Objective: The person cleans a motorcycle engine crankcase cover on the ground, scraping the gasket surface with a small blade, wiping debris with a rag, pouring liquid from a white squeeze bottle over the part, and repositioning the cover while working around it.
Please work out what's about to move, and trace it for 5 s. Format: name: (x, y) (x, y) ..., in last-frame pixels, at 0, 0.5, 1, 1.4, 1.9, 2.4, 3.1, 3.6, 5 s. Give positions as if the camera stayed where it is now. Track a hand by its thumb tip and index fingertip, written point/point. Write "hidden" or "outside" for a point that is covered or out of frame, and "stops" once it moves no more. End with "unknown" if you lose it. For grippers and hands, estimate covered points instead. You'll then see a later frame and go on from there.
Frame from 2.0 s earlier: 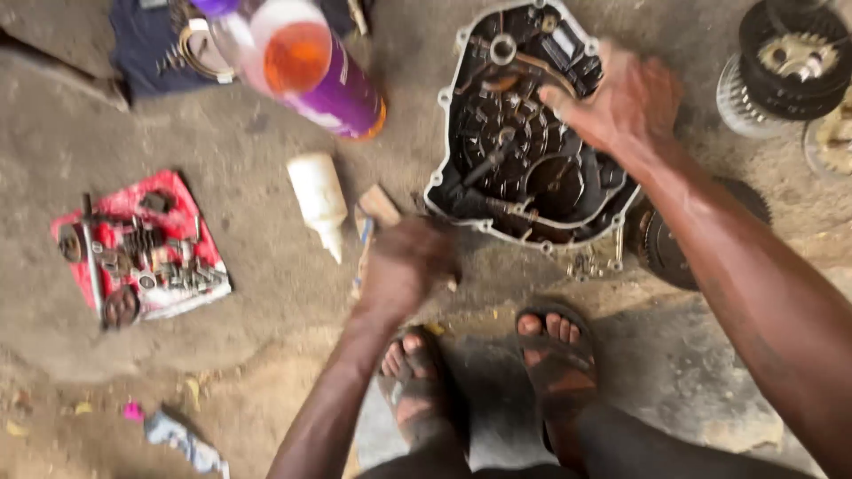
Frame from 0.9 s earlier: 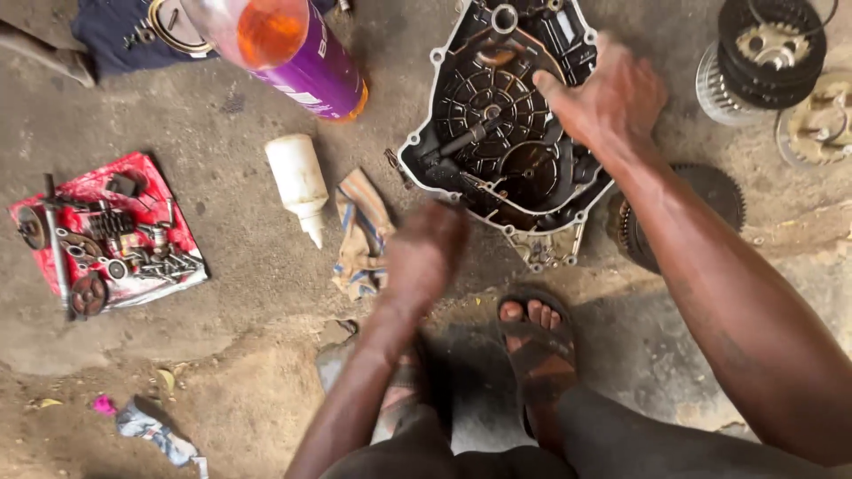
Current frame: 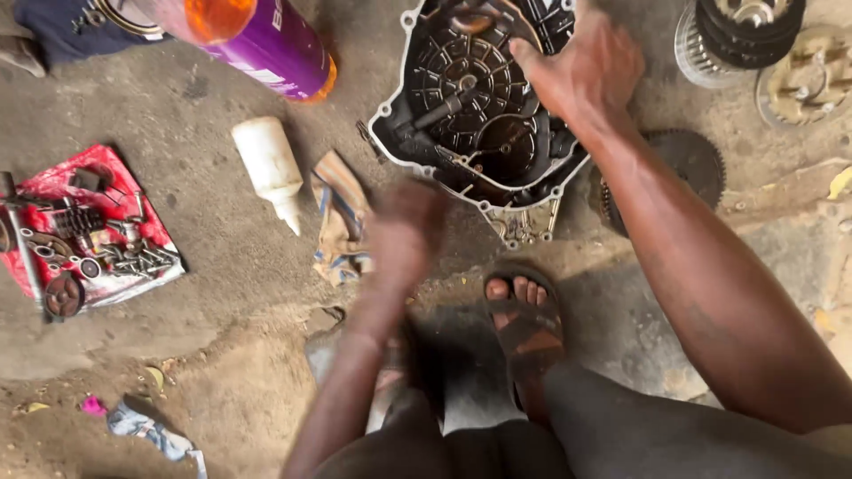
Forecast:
black motorcycle crankcase cover: (482, 96) (493, 101) (509, 106) (508, 117) (499, 117) (501, 121) (496, 122) (502, 116) (501, 115)
small flat metal blade: hidden hidden hidden hidden hidden hidden (547, 277) (603, 210) (608, 187)
left hand: (432, 201)/(438, 188) (455, 234)/(456, 228) (457, 243)/(468, 237) (437, 223)/(447, 216) (442, 187)/(455, 185) (431, 170)/(442, 169) (539, 278)/(537, 281) (541, 215)/(535, 194) (545, 232)/(566, 159)
right hand: (522, 55)/(579, 23) (530, 68)/(583, 56) (556, 98)/(581, 100) (557, 101)/(586, 102) (551, 101)/(581, 99) (552, 103)/(582, 100) (564, 286)/(553, 276) (593, 258)/(583, 265) (608, 212)/(594, 220)

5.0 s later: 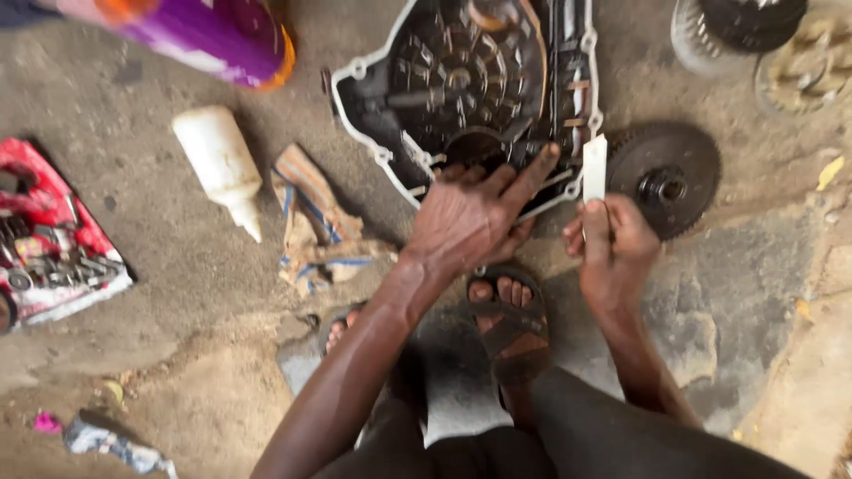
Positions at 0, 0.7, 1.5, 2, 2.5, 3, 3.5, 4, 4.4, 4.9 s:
small flat metal blade: (594, 176) (586, 174) (587, 186) (584, 180) (572, 181) (586, 177) (590, 173) (587, 166) (578, 174) (591, 173)
left hand: (525, 227)/(548, 146) (532, 216)/(550, 142) (525, 220)/(552, 144) (527, 222)/(550, 145) (531, 214)/(551, 141) (535, 226)/(552, 150) (521, 207)/(545, 140) (522, 223)/(546, 146) stops
right hand: (593, 204)/(579, 211) (589, 208)/(574, 216) (587, 210)/(573, 219) (584, 208)/(570, 224) (569, 209)/(559, 218) (587, 194)/(571, 206) (587, 204)/(574, 215) (586, 192)/(573, 207) (580, 197)/(569, 209) (589, 195)/(574, 204)

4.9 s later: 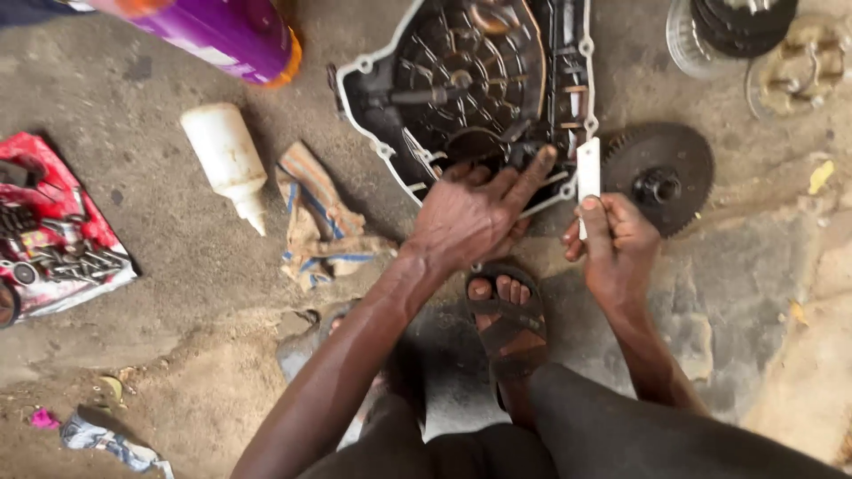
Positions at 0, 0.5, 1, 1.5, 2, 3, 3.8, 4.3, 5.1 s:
black motorcycle crankcase cover: (471, 93) (472, 94) (469, 96) (471, 94) (473, 98) (469, 104) (468, 111) (468, 111) (522, 95)
small flat metal blade: (588, 176) (573, 228) (585, 188) (543, 211) (571, 237) (563, 224) (537, 283) (364, 218) (351, 0)
left hand: (523, 220)/(542, 146) (522, 222)/(546, 145) (523, 223)/(544, 141) (498, 247)/(530, 142) (496, 209)/(514, 144) (463, 173)/(480, 127) (502, 304)/(506, 281) (373, 242)/(386, 241) (344, 50)/(346, 19)
right hand: (587, 197)/(572, 205) (576, 247)/(571, 267) (590, 208)/(577, 203) (549, 226)/(545, 226) (562, 235)/(572, 229) (559, 236)/(560, 228) (523, 283)/(522, 270) (479, 279)/(473, 254) (615, 154)/(611, 143)

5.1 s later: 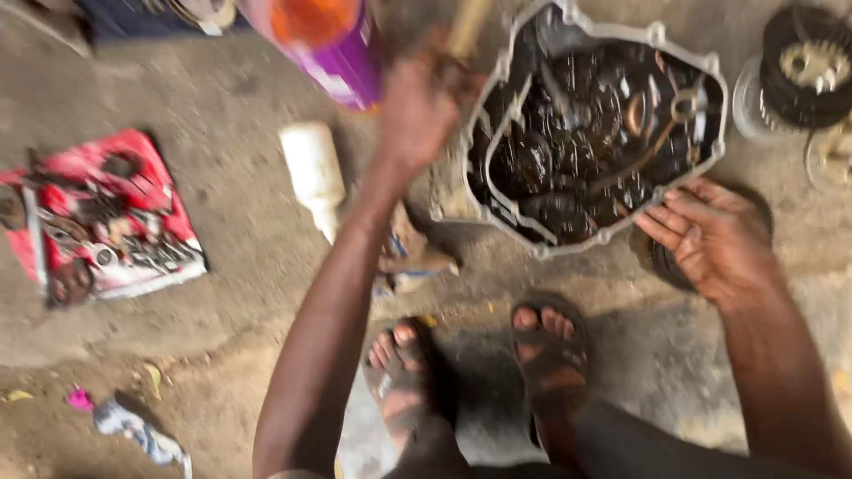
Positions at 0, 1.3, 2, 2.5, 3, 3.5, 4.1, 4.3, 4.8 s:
black motorcycle crankcase cover: (592, 130) (576, 124) (585, 133) (582, 117) (580, 124) (584, 210) (592, 238) (609, 203) (612, 149)
left hand: (453, 73)/(454, 47) (478, 176)/(484, 164) (480, 202)/(486, 200) (482, 200)/(491, 203) (507, 231)/(517, 230) (490, 273)/(489, 273) (481, 288)/(482, 285) (454, 272)/(451, 271) (463, 232)/(468, 230)
right hand: (678, 192)/(671, 183) (518, 144)/(550, 67) (538, 145)/(551, 123) (541, 142)/(553, 124) (540, 138)/(553, 119) (548, 225)/(554, 196) (554, 239)/(563, 204) (563, 209)/(583, 178) (557, 171)/(578, 146)

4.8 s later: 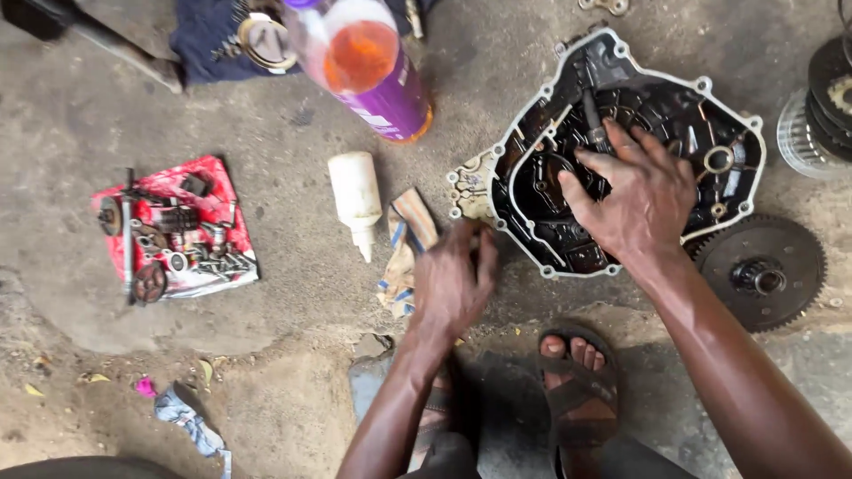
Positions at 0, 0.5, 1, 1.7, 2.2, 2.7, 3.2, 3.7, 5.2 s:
black motorcycle crankcase cover: (619, 160) (615, 176) (617, 177) (618, 173) (619, 178) (621, 176) (620, 179) stops
left hand: (476, 233)/(482, 232) (485, 235)/(480, 225) (487, 233)/(486, 228) (486, 233)/(487, 229) (490, 233)/(486, 230) (488, 238)/(493, 234) (495, 241)/(497, 230) (496, 241)/(496, 236) (488, 238)/(491, 236)
right hand: (565, 180)/(588, 159) (565, 191)/(587, 177) (572, 191)/(592, 172) stops

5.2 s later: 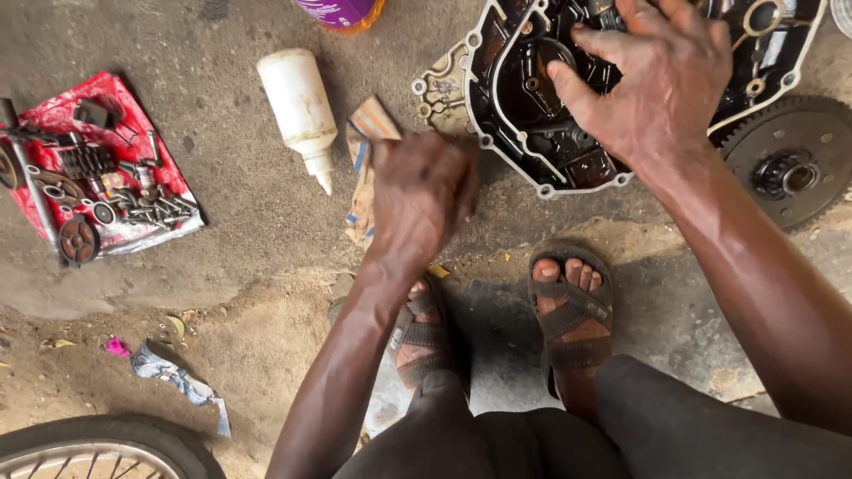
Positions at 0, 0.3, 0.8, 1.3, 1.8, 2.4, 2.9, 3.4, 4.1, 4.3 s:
black motorcycle crankcase cover: (631, 53) (630, 44) (634, 44) (627, 36) (630, 49) (623, 50) (619, 49) (626, 55) (633, 40) (632, 38)
left hand: (462, 142)/(465, 139) (463, 142)/(466, 138) (462, 169)/(462, 173) (523, 239)/(531, 236) (487, 175)/(489, 159) (473, 172)/(479, 156) (473, 162)/(477, 154) (473, 158)/(475, 143) (489, 170)/(493, 155) (469, 175)/(480, 163)

